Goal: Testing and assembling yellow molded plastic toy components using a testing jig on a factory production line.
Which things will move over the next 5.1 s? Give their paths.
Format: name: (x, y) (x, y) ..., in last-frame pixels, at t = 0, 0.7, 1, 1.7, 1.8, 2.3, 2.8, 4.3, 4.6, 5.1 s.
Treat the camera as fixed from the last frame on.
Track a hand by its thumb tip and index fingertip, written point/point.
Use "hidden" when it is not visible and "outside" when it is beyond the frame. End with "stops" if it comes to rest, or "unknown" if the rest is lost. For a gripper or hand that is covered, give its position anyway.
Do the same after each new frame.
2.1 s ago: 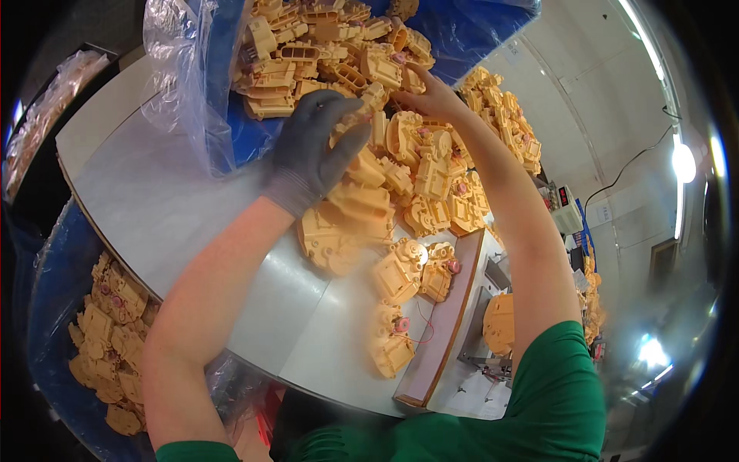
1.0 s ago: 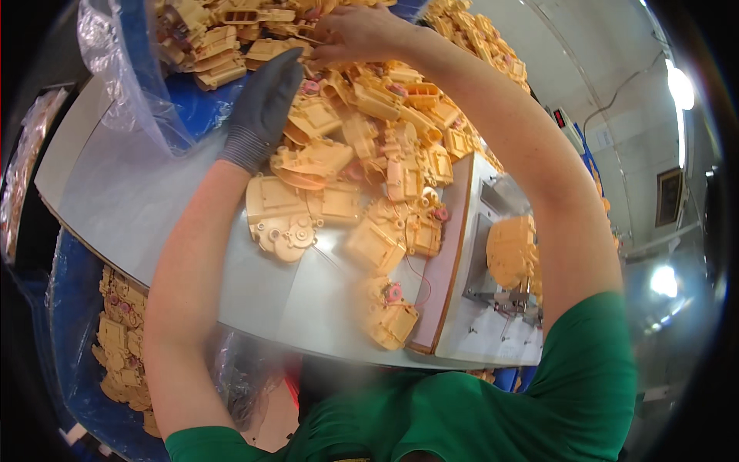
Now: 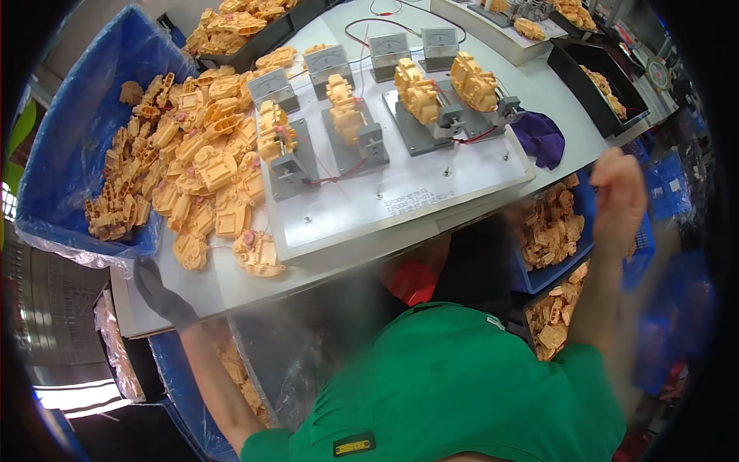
left hand: (143, 270)/(141, 255) (268, 269)/(251, 253) (254, 272)/(243, 255) (270, 278)/(256, 257) (270, 278)/(256, 255) (280, 268)/(264, 243) (287, 266)/(271, 241) (293, 250)/(275, 233) (314, 232)/(304, 215) (312, 229)/(306, 221)
right hand: (618, 168)/(599, 180) (523, 160)/(518, 153) (513, 156)/(507, 150) (512, 167)/(510, 162) (510, 166)/(510, 160) (453, 183)/(450, 168) (458, 180)/(455, 168) (398, 200)/(394, 182) (396, 198)/(392, 181) (394, 205)/(391, 187)

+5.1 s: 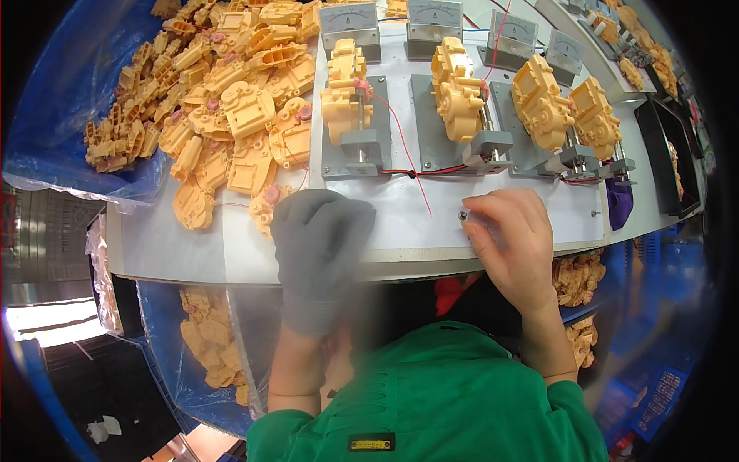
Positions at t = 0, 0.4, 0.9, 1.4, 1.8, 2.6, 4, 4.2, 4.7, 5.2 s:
yellow plastic gearbox: (344, 92) (344, 92) (344, 92) (344, 92) (344, 92) (344, 92) (162, 132) (165, 308) hidden hidden
left hand: (360, 222)/(356, 210) (356, 221)/(352, 209) (349, 219)/(346, 205) (335, 222)/(335, 205) (329, 221)/(326, 204) (356, 226)/(351, 216) (147, 83)/(127, 44) (156, 310)/(137, 299) (201, 273)/(165, 260) (306, 234)/(303, 197)
right hand: (470, 225)/(477, 206) (468, 225)/(475, 205) (471, 228)/(479, 212) (460, 231)/(471, 214) (451, 228)/(460, 209) (467, 226)/(474, 208) (369, 225)/(369, 155) (371, 219)/(372, 144) (473, 226)/(482, 182) (467, 219)/(469, 208)

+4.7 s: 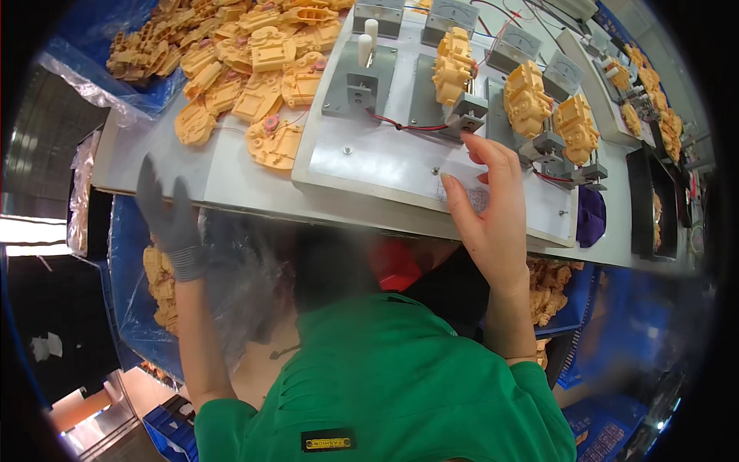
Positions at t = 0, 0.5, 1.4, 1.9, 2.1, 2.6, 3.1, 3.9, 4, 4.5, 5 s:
yellow plastic gearbox: (453, 67) (453, 67) (453, 67) (453, 67) (453, 67) (453, 67) (453, 67) outside (98, 129) hidden hidden
left hand: (182, 185)/(152, 165) (294, 160)/(301, 128) (294, 160)/(300, 133) (295, 161)/(302, 133) (296, 161)/(303, 133) (296, 161)/(302, 133) (431, 75)/(445, 22) outside (96, 141)/(80, 116) (129, 210)/(110, 201) (347, 174)/(353, 144)
right hand: (449, 183)/(463, 143) (444, 180)/(448, 169) (440, 179)/(449, 171) (441, 180)/(448, 171) (441, 180)/(448, 171) (438, 182)/(446, 172) (452, 159)/(482, 117) (453, 175)/(475, 128) (469, 182)/(492, 139) (509, 195)/(516, 190) (506, 193)/(516, 190)

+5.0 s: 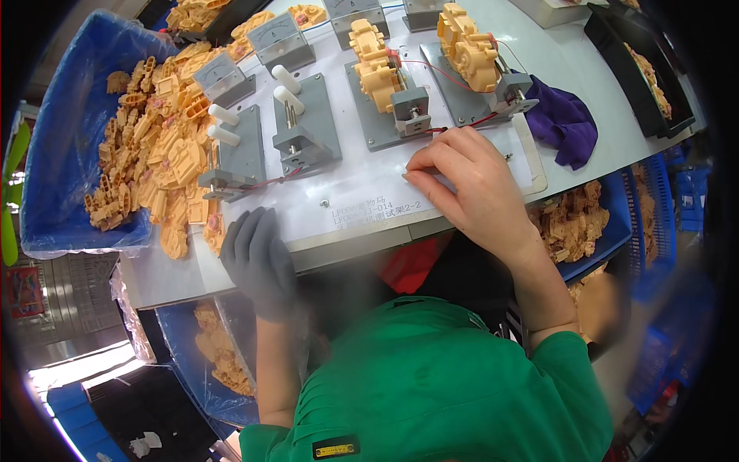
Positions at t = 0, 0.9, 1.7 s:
left hand: (272, 239)/(264, 213) (276, 239)/(269, 212) (261, 232)/(243, 204)
right hand: (421, 178)/(430, 170) (420, 184)/(428, 175) (424, 170)/(439, 131)

